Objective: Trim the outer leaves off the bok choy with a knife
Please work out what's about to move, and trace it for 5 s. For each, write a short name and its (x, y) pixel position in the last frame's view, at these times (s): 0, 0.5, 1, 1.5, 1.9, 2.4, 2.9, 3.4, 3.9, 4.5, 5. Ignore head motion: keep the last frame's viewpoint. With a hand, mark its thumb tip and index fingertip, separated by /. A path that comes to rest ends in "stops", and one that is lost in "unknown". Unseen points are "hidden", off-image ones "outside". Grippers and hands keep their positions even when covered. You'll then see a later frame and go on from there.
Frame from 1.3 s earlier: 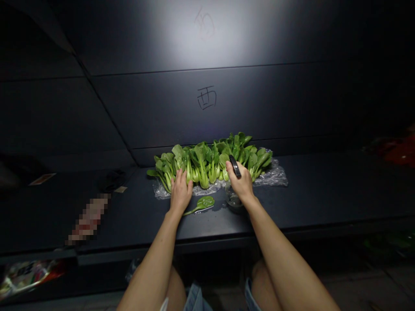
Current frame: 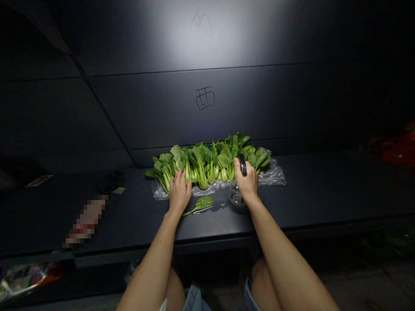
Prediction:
clear spray bottle with black nozzle: (239, 187) (242, 186) (246, 187) (240, 187) (229, 187) (220, 188) (211, 190) (207, 190) (202, 191) (198, 190) (195, 192)
right hand: (235, 159)/(235, 167) (240, 159)/(240, 167) (245, 159)/(244, 166) (236, 161)/(236, 169) (222, 162)/(223, 170) (211, 164)/(214, 173) (201, 166)/(204, 175) (196, 168)/(201, 176) (189, 171)/(194, 179) (187, 168)/(193, 174) (182, 172)/(187, 178)

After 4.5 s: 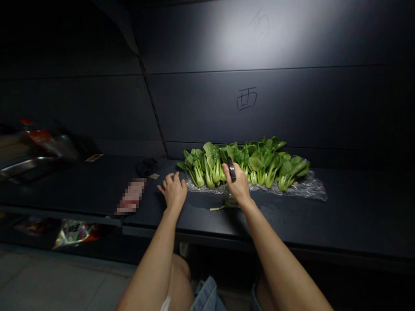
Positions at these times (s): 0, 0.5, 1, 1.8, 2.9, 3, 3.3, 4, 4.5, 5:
clear spray bottle with black nozzle: (231, 187) (228, 189) (221, 194) (217, 192) (217, 194) (217, 194) (216, 193) (215, 195) (222, 193) (222, 192)
left hand: (182, 181)/(178, 173) (176, 180)/(172, 173) (172, 182)/(169, 174) (163, 183)/(157, 178) (173, 182)/(169, 175) (173, 182)/(170, 175) (176, 183)/(173, 174) (181, 183)/(178, 174) (187, 182)/(184, 173) (188, 182)/(186, 173)
right hand: (223, 165)/(226, 172) (217, 168)/(220, 175) (208, 172)/(211, 182) (204, 171)/(208, 181) (203, 174)/(208, 183) (203, 174)/(207, 183) (201, 174)/(205, 184) (198, 177)/(202, 183) (208, 172)/(212, 180) (207, 172)/(211, 180)

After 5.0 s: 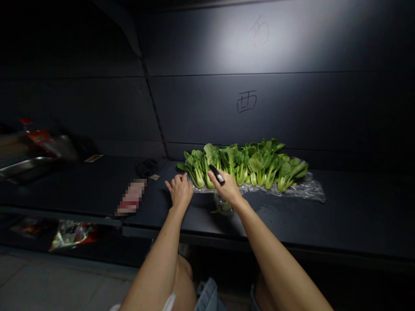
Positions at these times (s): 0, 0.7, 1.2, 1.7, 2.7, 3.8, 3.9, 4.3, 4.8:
clear spray bottle with black nozzle: (222, 193) (215, 195) (219, 194) (222, 192) (236, 192) (249, 191) (250, 191) (255, 191) (259, 192)
left hand: (188, 183)/(186, 174) (185, 183)/(182, 175) (186, 184)/(184, 175) (188, 183)/(186, 174) (204, 180)/(202, 170) (218, 179)/(217, 169) (220, 179)/(219, 169) (228, 182)/(228, 171) (232, 186)/(235, 176)
right hand: (208, 173)/(211, 181) (197, 178)/(201, 178) (204, 174)/(207, 180) (210, 172)/(213, 179) (226, 169)/(228, 177) (239, 168)/(240, 177) (240, 168)/(242, 177) (247, 168)/(246, 176) (252, 168)/(251, 175)

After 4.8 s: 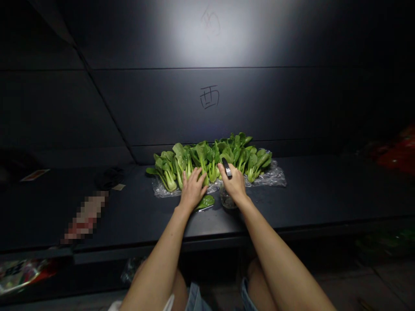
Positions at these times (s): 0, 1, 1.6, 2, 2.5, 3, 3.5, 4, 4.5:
clear spray bottle with black nozzle: (228, 187) (236, 187) (238, 186) (239, 186) (244, 187) (249, 188) (251, 190) (251, 191) (249, 188)
right hand: (219, 165)/(221, 172) (229, 164)/(230, 171) (230, 162)/(229, 168) (230, 162)/(231, 169) (240, 161)/(240, 169) (247, 162)/(246, 170) (247, 163)/(248, 171) (243, 166)/(244, 174) (243, 163)/(242, 171)

